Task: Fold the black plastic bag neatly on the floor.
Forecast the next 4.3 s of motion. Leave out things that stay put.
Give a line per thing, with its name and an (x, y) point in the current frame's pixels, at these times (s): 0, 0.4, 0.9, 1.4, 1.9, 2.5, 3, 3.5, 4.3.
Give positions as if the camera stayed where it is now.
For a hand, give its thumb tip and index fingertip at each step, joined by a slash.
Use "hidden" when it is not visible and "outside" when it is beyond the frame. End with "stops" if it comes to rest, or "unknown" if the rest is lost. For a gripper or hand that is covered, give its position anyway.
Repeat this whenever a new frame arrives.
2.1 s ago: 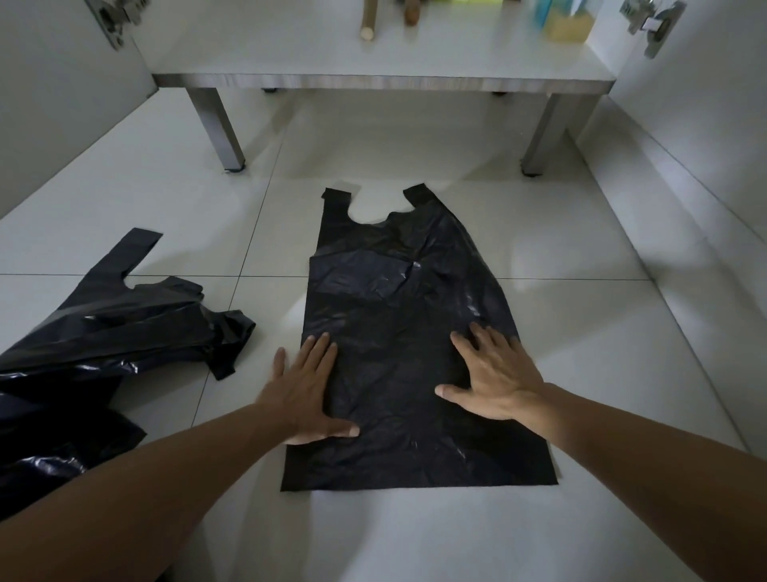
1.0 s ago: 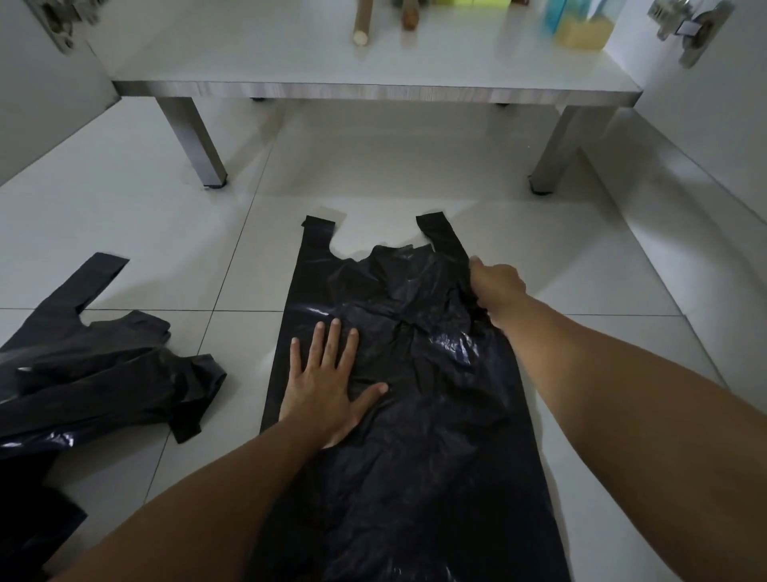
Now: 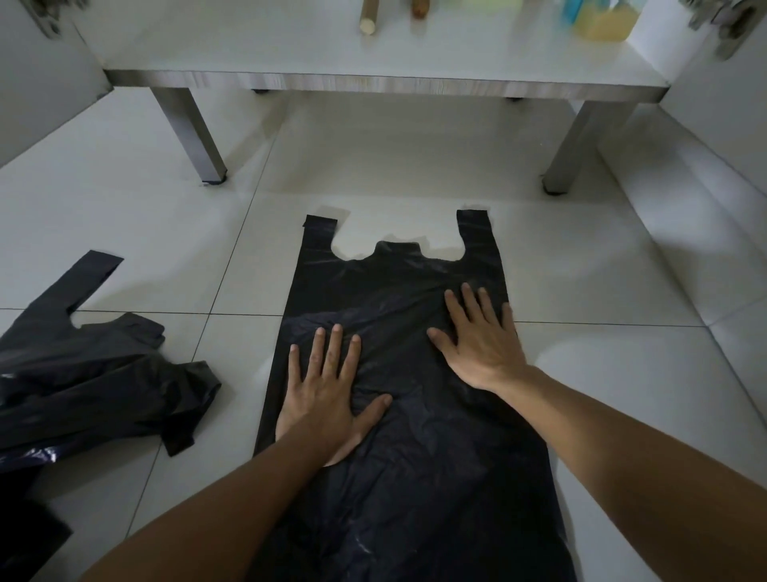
black plastic bag: (405, 402) (407, 394) (400, 386) (396, 376) (400, 370) (402, 381) (403, 396) (408, 402) (410, 417)
left hand: (389, 392)/(352, 329) (392, 334)/(374, 288) (355, 276)/(327, 248) (342, 208)/(307, 215) (404, 289)/(407, 260) (391, 345)/(380, 300) (372, 402)/(353, 343) (383, 440)/(362, 375) (384, 573)/(365, 482)
right hand: (431, 325)/(448, 289) (434, 325)/(451, 285) (436, 325)/(451, 283) (433, 323)/(451, 289) (434, 322)/(451, 284) (434, 325)/(452, 284) (409, 401)/(416, 347) (429, 440)/(437, 380) (450, 562)/(458, 480)

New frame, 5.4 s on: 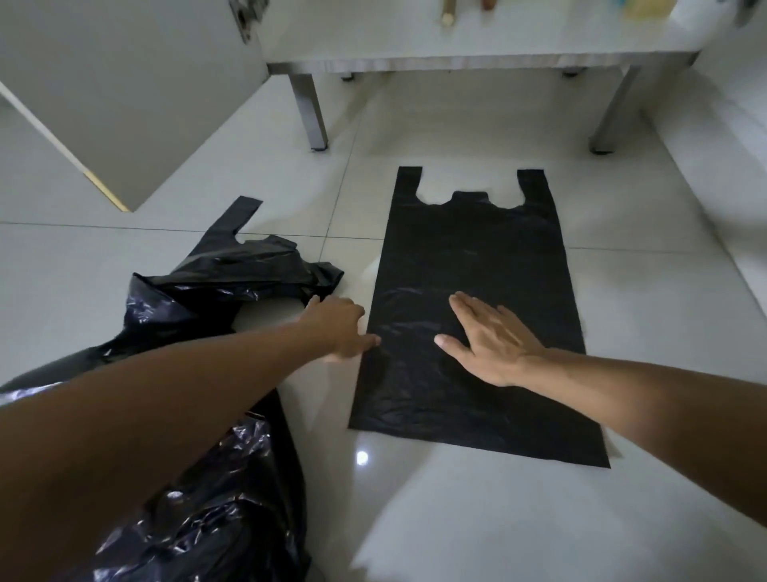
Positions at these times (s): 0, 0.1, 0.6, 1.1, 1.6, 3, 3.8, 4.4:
black plastic bag: (228, 276) (228, 276) (254, 270) (257, 273) (241, 204) (436, 226) (485, 260) (482, 280)
left hand: (380, 334)/(360, 307) (346, 323)/(330, 300) (186, 265)/(184, 238) (188, 247)/(198, 241) (94, 224)/(104, 207) (440, 292)/(446, 261) (430, 326)/(391, 309) (403, 349)/(392, 331)
right hand: (438, 331)/(453, 291) (405, 312)/(417, 276) (299, 282)/(304, 263) (273, 250)/(274, 254) (292, 118)/(275, 113) (500, 250)/(499, 241) (598, 281)/(595, 273) (588, 356)/(595, 339)

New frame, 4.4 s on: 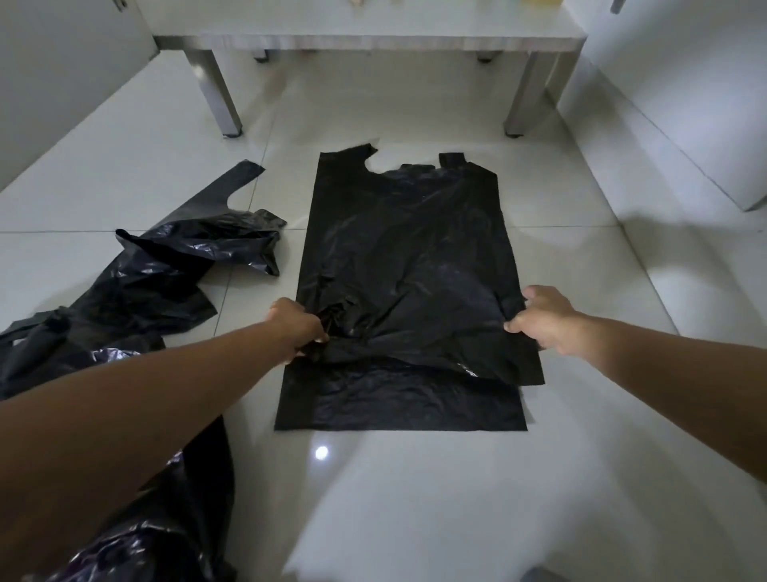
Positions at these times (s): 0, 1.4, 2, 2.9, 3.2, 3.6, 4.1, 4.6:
black plastic bag: (410, 264) (400, 297) (397, 299) (398, 288) stops
left hand: (328, 341)/(314, 323) (303, 413)/(282, 386) (313, 371)/(302, 324) (373, 368)/(355, 324) (350, 365)/(331, 324) (373, 339)/(361, 293) (377, 317)/(354, 273) (350, 276)/(323, 245)
right hand: (504, 329)/(510, 312) (513, 401)/(526, 356) (490, 388)/(505, 332) (419, 373)/(424, 335) (424, 373)/(429, 334) (410, 333)/(416, 299) (415, 308)/(421, 275) (413, 310)/(420, 276)

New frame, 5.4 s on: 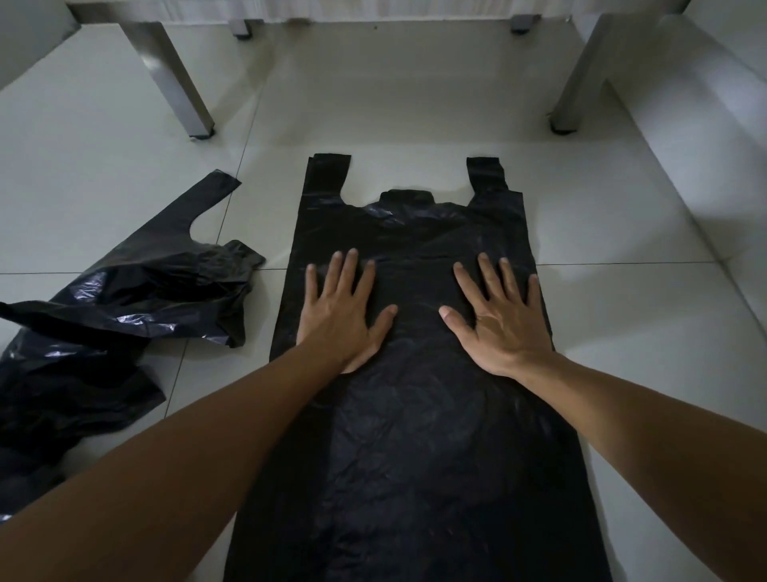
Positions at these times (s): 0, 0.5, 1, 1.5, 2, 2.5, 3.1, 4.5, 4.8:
black plastic bag: (413, 366) (413, 355) (429, 333) (434, 309) (434, 296) (432, 303) (427, 304) (409, 319) (415, 338)
left hand: (396, 304)/(371, 256) (361, 282)/(333, 241) (423, 255)/(403, 208) (433, 264)/(411, 220) (432, 263)/(412, 219) (432, 263)/(412, 219) (432, 263)/(411, 219) (363, 219)/(326, 187) (389, 258)/(356, 214)
right hand: (445, 306)/(459, 261) (434, 287)/(451, 247) (462, 255)/(476, 220) (508, 187)/(523, 186) (512, 132)/(524, 133) (494, 170)/(519, 160) (516, 154)/(550, 136) (446, 235)/(470, 204) (447, 234)/(468, 206)

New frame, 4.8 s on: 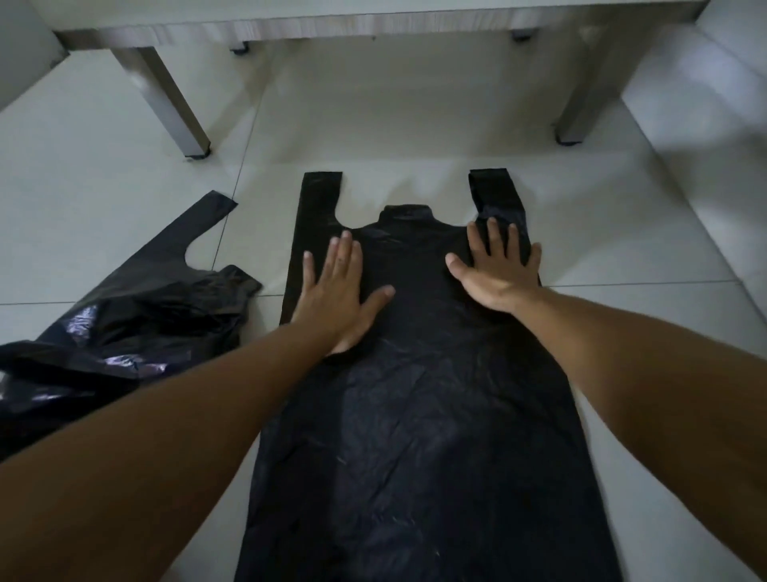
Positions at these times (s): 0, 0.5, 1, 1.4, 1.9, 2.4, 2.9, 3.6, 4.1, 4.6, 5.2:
black plastic bag: (417, 378) (417, 433) (414, 468) (415, 479) outside stops
black plastic bag: (114, 348) (114, 348) (114, 348) (114, 348) (114, 348) (137, 330) (227, 261) (378, 275) (456, 338) (461, 350) (443, 328)
left hand: (389, 285)/(355, 237) (385, 404)/(368, 339) (373, 443)/(347, 364) (371, 529)/(358, 442) (284, 448)/(287, 369) (44, 372)/(64, 346) (107, 365)/(107, 330) (326, 453)/(343, 401) (304, 424)/(274, 381) (297, 420)/(275, 405) (276, 433)/(265, 429)
right hand: (449, 255)/(470, 224) (417, 380)/(431, 326) (452, 452)/(466, 381) (473, 516)/(482, 438) (411, 482)/(436, 391) (234, 409)/(272, 366) (198, 228)/(235, 219) (455, 284)/(476, 273) (547, 399)/(544, 386) (567, 410)/(572, 398) (553, 315)/(596, 261)

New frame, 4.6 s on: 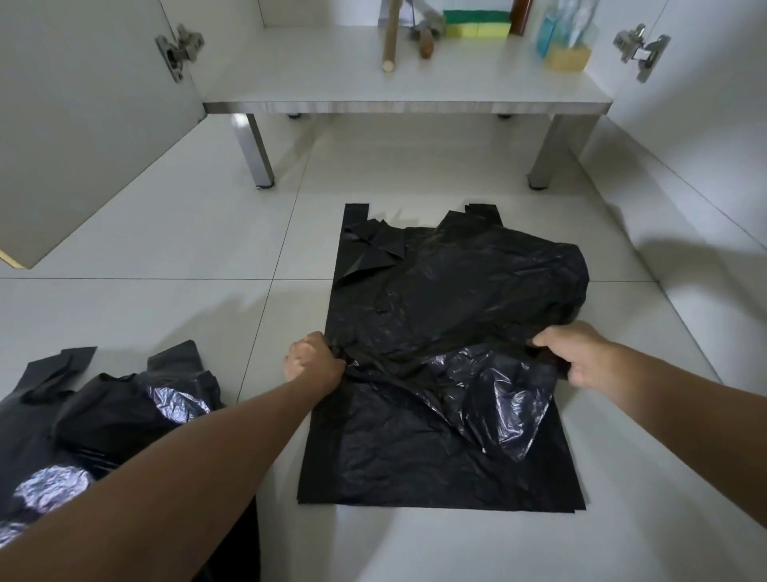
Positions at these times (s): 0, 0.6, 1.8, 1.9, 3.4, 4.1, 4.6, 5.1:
black plastic bag: (458, 326) (445, 305) (449, 369) (449, 369) (448, 336) (447, 340) (453, 351) (446, 310)
left hand: (342, 357)/(326, 349) (336, 349)/(330, 344) (365, 347)/(363, 353) (359, 329)/(364, 330) (361, 187)/(357, 190) (393, 272)/(382, 258) (396, 273)/(375, 252) (381, 220)/(378, 198)
right hand: (528, 348)/(531, 340) (516, 280)/(543, 251) (489, 342)/(501, 291) (459, 331)/(468, 290) (431, 323)/(438, 300) (431, 320)/(437, 297) (521, 262)/(551, 263) (516, 218)/(522, 199)

